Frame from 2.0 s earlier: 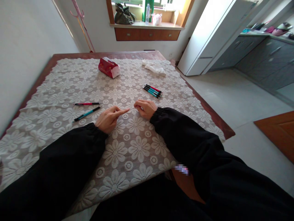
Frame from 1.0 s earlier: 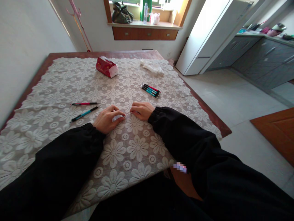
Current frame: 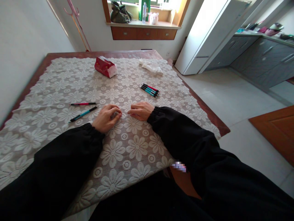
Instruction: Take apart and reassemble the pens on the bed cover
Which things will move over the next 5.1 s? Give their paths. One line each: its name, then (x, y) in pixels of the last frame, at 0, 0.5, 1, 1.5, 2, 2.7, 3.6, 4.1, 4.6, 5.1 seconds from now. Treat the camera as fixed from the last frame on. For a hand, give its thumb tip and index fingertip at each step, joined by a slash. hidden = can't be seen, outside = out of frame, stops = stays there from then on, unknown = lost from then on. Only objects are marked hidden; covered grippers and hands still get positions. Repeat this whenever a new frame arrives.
left hand: (121, 115)/(122, 114) (120, 117)/(121, 116) (114, 115)/(120, 114) (112, 117)/(118, 116) (117, 118)/(118, 116) (120, 118)/(121, 116) (125, 120)/(125, 115) (124, 119)/(123, 117) (123, 118)/(124, 117) (121, 116)/(120, 115)
right hand: (130, 115)/(129, 114) (135, 110)/(131, 110) (131, 109)/(130, 110) (135, 108)/(134, 108) (131, 114)/(129, 112) (131, 114)/(128, 114) (127, 116)/(126, 116) (122, 119)/(123, 119) (124, 118)/(124, 113) (125, 117)/(123, 109)

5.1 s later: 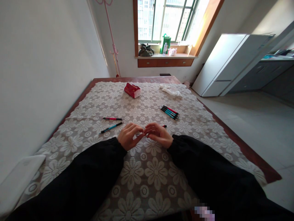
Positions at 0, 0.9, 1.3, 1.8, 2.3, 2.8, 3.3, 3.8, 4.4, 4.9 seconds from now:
red and black pen: (162, 126) (156, 126) (154, 126) (150, 133) (156, 127) (156, 125) (158, 122) (157, 123) (156, 124) (151, 130)
left hand: (143, 135)/(143, 133) (142, 131)/(141, 130) (141, 130)/(140, 130) (144, 134)/(143, 133) (139, 133)/(142, 131) (139, 135)/(141, 134) (141, 134)/(142, 133) (139, 129)/(140, 130) (138, 128)/(138, 129) (142, 131)/(142, 132)
right hand: (148, 137)/(146, 129) (154, 127)/(151, 125) (153, 127)/(152, 127) (147, 135)/(147, 134) (156, 124)/(156, 120) (157, 125)/(155, 121) (157, 123)/(154, 123) (157, 126)/(155, 125) (156, 126)/(153, 126) (151, 131)/(148, 130)

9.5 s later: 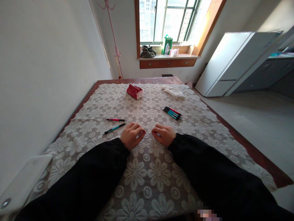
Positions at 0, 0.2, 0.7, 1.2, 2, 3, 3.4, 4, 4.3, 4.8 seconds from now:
red and black pen: (153, 133) (153, 132) (159, 129) (158, 131) (151, 134) stops
black pen grip section: hidden hidden (139, 130) (141, 130) (144, 135) (144, 134) (143, 134) (143, 134) (146, 133) (146, 132)

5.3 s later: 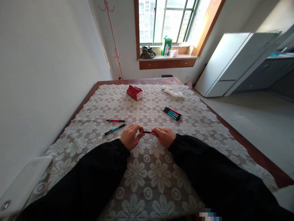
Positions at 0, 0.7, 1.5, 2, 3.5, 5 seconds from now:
red and black pen: (151, 132) (152, 133) (151, 128) (152, 128) (144, 131) (146, 131)
teal and black pen: (170, 115) (170, 115) (170, 115) (170, 115) (168, 115) (155, 131)
left hand: (145, 133)/(143, 132) (145, 133)/(144, 133) (141, 127)/(140, 129) (142, 129)/(142, 131) (140, 132)/(144, 130) (136, 134)/(148, 129)
right hand: (152, 133)/(152, 133) (152, 133)/(152, 133) (162, 127)/(151, 127) (165, 128)/(154, 129) (172, 119)/(167, 115) (158, 131)/(153, 131)

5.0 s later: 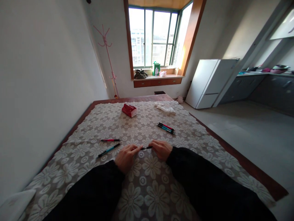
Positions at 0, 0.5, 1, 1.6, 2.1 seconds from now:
red and black pen: (141, 149) (140, 149) (154, 137) (163, 134) (163, 134)
teal and black pen: (150, 147) (163, 134) (159, 135) (169, 133) (169, 133)
left hand: (131, 153)/(143, 146) (135, 150)/(140, 149) (137, 152)/(140, 146) (139, 153)/(141, 152) (139, 153)/(141, 151)
right hand: (153, 148)/(148, 148) (153, 143)/(151, 141) (161, 139)/(160, 138) (178, 133)/(179, 132) (281, 168)/(274, 171)

